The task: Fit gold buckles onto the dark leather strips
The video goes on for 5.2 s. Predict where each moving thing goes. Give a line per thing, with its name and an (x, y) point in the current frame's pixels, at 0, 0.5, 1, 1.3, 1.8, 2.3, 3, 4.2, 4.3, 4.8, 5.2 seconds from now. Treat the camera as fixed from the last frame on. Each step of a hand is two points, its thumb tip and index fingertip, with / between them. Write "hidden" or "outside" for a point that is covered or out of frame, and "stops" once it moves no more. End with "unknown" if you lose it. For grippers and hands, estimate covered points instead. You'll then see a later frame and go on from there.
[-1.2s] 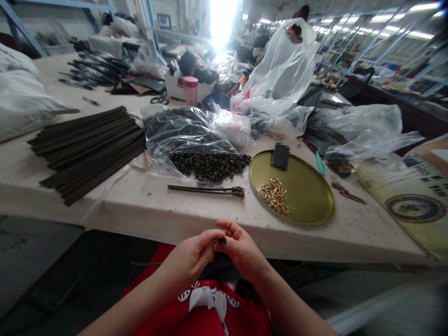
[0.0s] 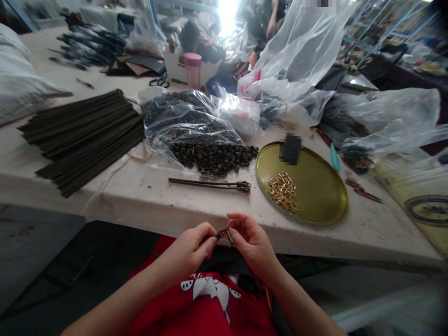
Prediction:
dark leather strip: (216, 236) (217, 246) (222, 255) (222, 257) (214, 281) (181, 260) (219, 217) (216, 230) (215, 231) (217, 224) (218, 220)
gold buckle: (225, 231) (221, 237) (224, 250) (222, 253) (219, 259) (226, 284) (227, 215) hidden hidden (210, 223) (213, 218)
small dark leather loop: hidden hidden hidden hidden hidden hidden (251, 162) (221, 226) (220, 228) (220, 222) (218, 218)
left hand: (216, 240)/(213, 250) (217, 240)/(214, 252) (216, 251)/(230, 240) (217, 249)/(225, 251) (211, 269)/(210, 283) (224, 287)/(216, 298) (228, 216)/(224, 222) (221, 231)/(219, 237) (220, 231)/(218, 237) (213, 223)/(219, 222) (215, 223)/(218, 211)
right hand: (230, 232)/(227, 219) (224, 241)/(224, 240) (224, 240)/(224, 230) (224, 240)/(224, 231) (221, 264)/(212, 259) (239, 294)/(235, 291) (251, 164)/(248, 161) (225, 231)/(220, 219) (223, 232)/(217, 220) (218, 227)/(218, 225) (221, 224)/(215, 215)

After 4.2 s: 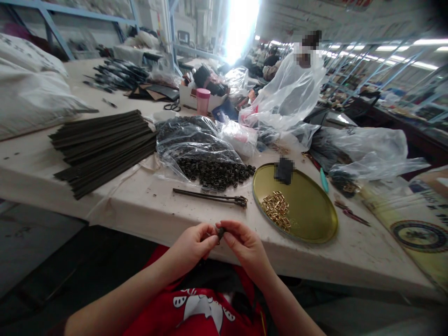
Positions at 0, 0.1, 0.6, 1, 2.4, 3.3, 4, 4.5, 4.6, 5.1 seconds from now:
dark leather strip: (216, 235) (215, 236) (217, 230) (217, 227) (216, 255) (216, 254) (216, 252) (212, 255) (212, 259) (214, 264)
gold buckle: hidden hidden (211, 230) (213, 226) (230, 242) (229, 253) (238, 251) (229, 256) (228, 257) (229, 260)
small dark leather loop: (221, 231) (219, 234) (220, 229) (217, 225) (226, 243) hidden hidden hidden hidden hidden
left hand: (220, 236)/(218, 243) (219, 236)/(217, 243) (213, 229)/(219, 229) (215, 230)/(218, 220) (220, 262)/(223, 229) (212, 255)/(212, 258) (215, 256)/(215, 253) (215, 260)/(221, 240) (213, 261)/(218, 245) (219, 261)/(212, 261)
right hand: (224, 236)/(221, 225) (222, 238)/(218, 226) (218, 234)/(217, 232) (221, 231)/(215, 222) (221, 251)/(220, 238) (215, 254)/(222, 249) (228, 246)/(229, 253) (216, 253)/(218, 259) (218, 253)/(219, 261) (218, 255)/(213, 257)

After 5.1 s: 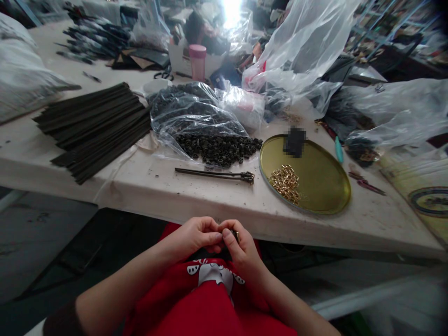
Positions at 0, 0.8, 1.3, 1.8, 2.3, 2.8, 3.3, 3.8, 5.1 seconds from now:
dark leather strip: (221, 239) (220, 182) (214, 180) stops
gold buckle: (237, 234) hidden hidden (255, 185) stops
dark leather strip: hidden hidden hidden (217, 205) (219, 231) (219, 224) (216, 229) (217, 229) (218, 201)
left hand: (226, 236)/(219, 237) (191, 164)/(191, 166) (125, 141)/(120, 142) (197, 215)/(204, 206) (231, 227)/(229, 225) (227, 223)/(223, 218) (223, 228)/(221, 224) (220, 233)/(222, 226) (225, 192)/(227, 198)
right hand: (225, 231)/(220, 233) (240, 189)/(248, 173) (240, 187)/(248, 173) (240, 191)/(230, 188) (231, 206)/(225, 202) (228, 206)/(230, 213) (223, 223)/(222, 227) (243, 221)/(237, 221) (239, 175)/(240, 179)

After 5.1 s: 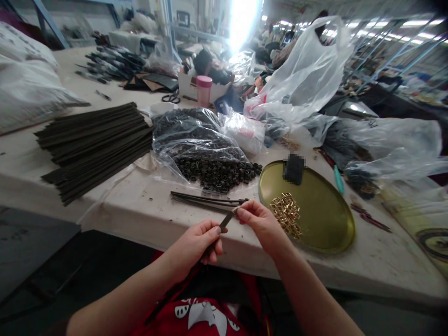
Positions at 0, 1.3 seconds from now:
dark leather strip: (214, 238) (216, 267)
small dark leather loop: (236, 212) (227, 252)
left hand: (223, 228)/(225, 234) (221, 266)/(221, 274)
right hand: (239, 209)/(240, 212) (231, 251)/(228, 244)

